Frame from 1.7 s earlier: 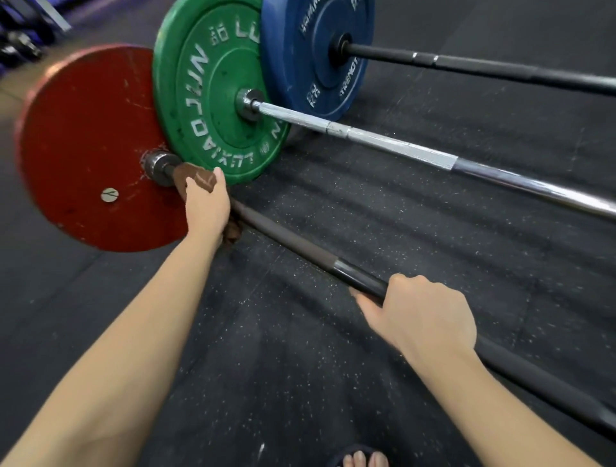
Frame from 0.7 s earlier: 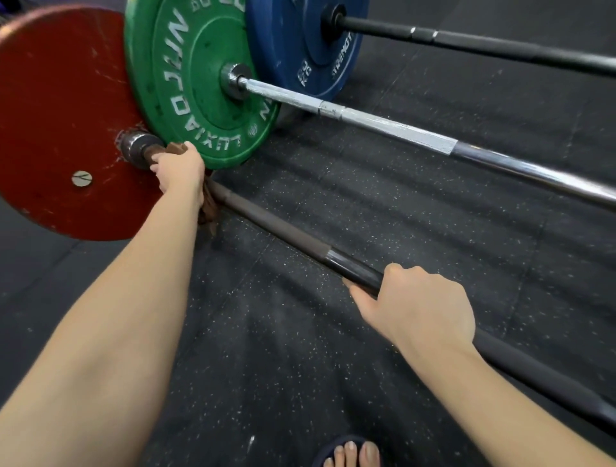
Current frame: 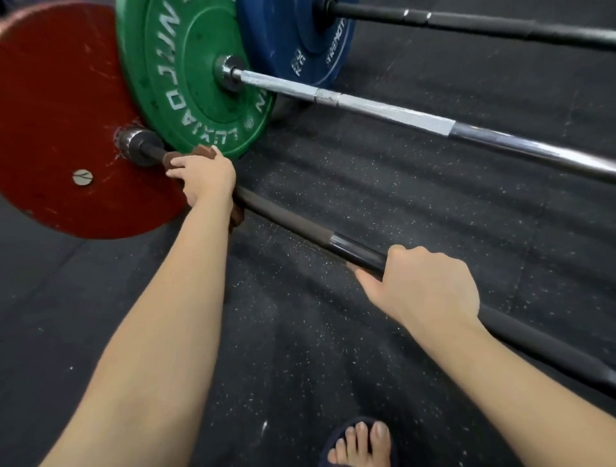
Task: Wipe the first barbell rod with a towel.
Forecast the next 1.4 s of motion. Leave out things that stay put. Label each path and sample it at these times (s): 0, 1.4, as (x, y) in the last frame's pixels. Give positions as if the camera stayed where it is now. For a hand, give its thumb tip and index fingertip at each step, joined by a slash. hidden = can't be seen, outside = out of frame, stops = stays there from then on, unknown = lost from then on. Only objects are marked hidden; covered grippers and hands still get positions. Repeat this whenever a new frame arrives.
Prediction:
brown towel: (204, 168) (174, 159)
left hand: (209, 145)/(167, 162) (170, 133)/(163, 155)

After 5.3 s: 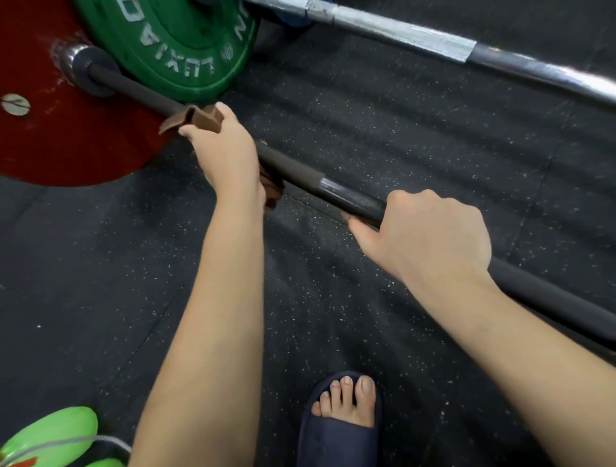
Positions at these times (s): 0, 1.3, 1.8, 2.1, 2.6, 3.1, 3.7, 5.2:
brown towel: (217, 135) (347, 215) (325, 225) (320, 199) (314, 220) (357, 239) (347, 226) (359, 227)
left hand: (350, 347)/(351, 358) (357, 368)/(362, 396) (293, 59)/(282, 102) unknown
right hand: (349, 210)/(403, 228) (345, 250)/(314, 179) (333, 232)/(325, 191) (330, 211)/(323, 206) (320, 223)/(331, 190) (362, 252)/(386, 165) (370, 236)/(358, 187) (383, 253)/(378, 214)

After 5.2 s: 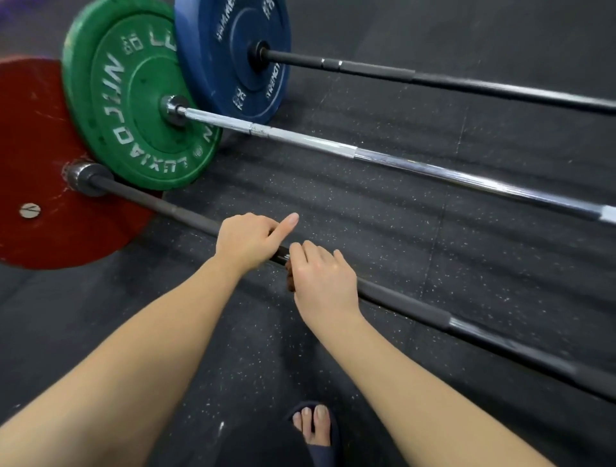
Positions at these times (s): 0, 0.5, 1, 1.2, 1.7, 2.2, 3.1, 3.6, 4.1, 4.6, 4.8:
brown towel: (292, 274) (351, 298) (349, 298) (338, 291) (375, 310) (338, 307) (363, 312) (434, 325) (389, 319) (468, 343) (440, 353)
left hand: (296, 219)/(262, 246) (302, 230)/(278, 245) (298, 224)/(271, 245) (301, 222)/(271, 242) (314, 227)/(287, 255) (320, 222)/(290, 260) (379, 227)/(351, 267) (375, 227)/(344, 262) (377, 227)/(350, 261) (399, 241)/(368, 271) (456, 251)/(422, 265)
right hand: (312, 291)/(303, 264) (373, 332)/(363, 285) (365, 334)/(363, 298) (354, 324)/(355, 281) (402, 326)/(389, 274) (362, 312)/(355, 274) (382, 323)/(380, 262) (459, 348)/(463, 277) (425, 309)/(417, 257) (504, 340)/(508, 288) (486, 319)/(475, 277)

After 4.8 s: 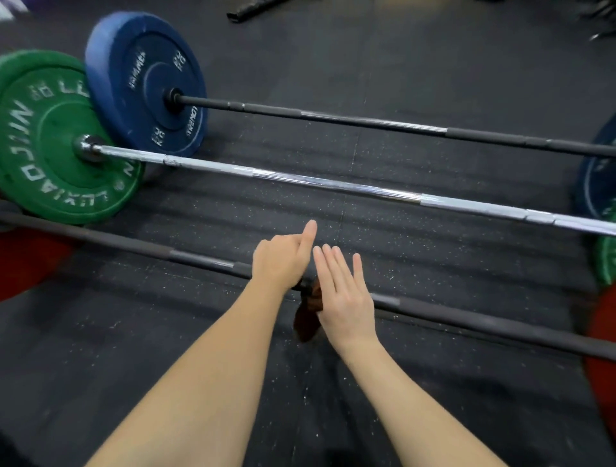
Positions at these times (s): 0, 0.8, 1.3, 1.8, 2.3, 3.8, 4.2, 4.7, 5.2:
brown towel: (310, 308) (356, 314) (420, 318) (424, 323) (395, 322) (475, 330) (459, 331) (545, 342) (488, 336)
left hand: (316, 232)/(305, 251) (350, 245)/(328, 276) (388, 254)/(364, 283) (391, 259)/(363, 285) (393, 260)/(367, 292) (478, 281)/(439, 306) (481, 284)/(435, 314) (483, 285)/(435, 304) (480, 283)/(441, 303)
right hand: (339, 277)/(327, 247) (374, 300)/(378, 267) (423, 317)/(438, 296) (434, 316)/(453, 297) (405, 313)/(418, 293) (465, 327)/(503, 310) (469, 317)/(491, 307) (536, 346)/(579, 332) (494, 321)/(523, 313)

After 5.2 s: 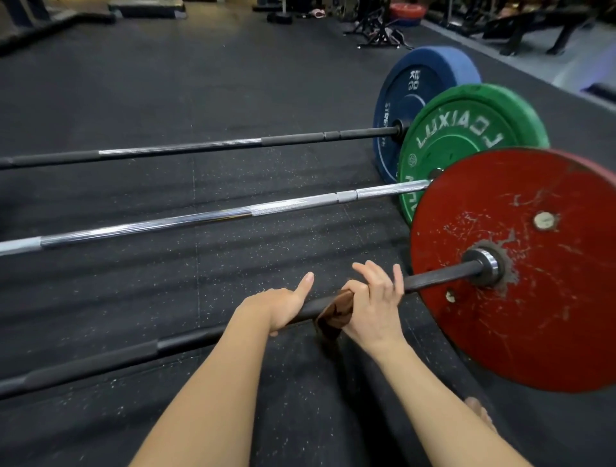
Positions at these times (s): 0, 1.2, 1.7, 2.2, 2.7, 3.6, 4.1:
brown towel: (336, 312) (389, 294) (330, 315) (419, 284) (371, 307) (378, 307) (432, 293)
left hand: (311, 271)/(298, 299) (310, 273)/(293, 304) (311, 267)/(302, 300) (366, 266)/(344, 312) (362, 262)/(342, 294) (362, 264)/(341, 300) (365, 264)/(346, 297)
right hand: (338, 296)/(351, 281) (397, 286)/(410, 268) (339, 299)/(353, 279) (406, 277)/(441, 266) (373, 294)/(387, 271) (398, 294)/(408, 271) (428, 289)/(462, 264)

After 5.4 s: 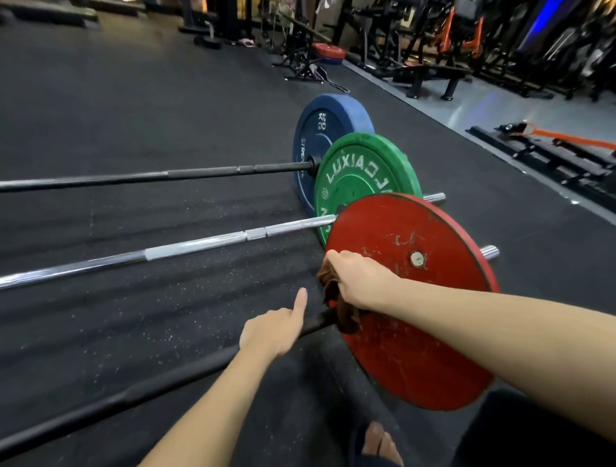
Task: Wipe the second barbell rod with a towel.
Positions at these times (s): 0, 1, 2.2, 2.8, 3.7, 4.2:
brown towel: (337, 294) (296, 247) (227, 211) (309, 176) (318, 213) (317, 208)
left hand: (299, 300)/(296, 315) (248, 197)/(262, 222) (199, 122)/(218, 192) (220, 205)/(213, 205) (226, 237)/(213, 237) (228, 243)/(214, 236)
right hand: (345, 279)/(333, 267) (300, 223)/(291, 211) (221, 187)/(214, 189) (310, 171)/(315, 157) (319, 214)/(329, 204) (327, 211)/(329, 208)

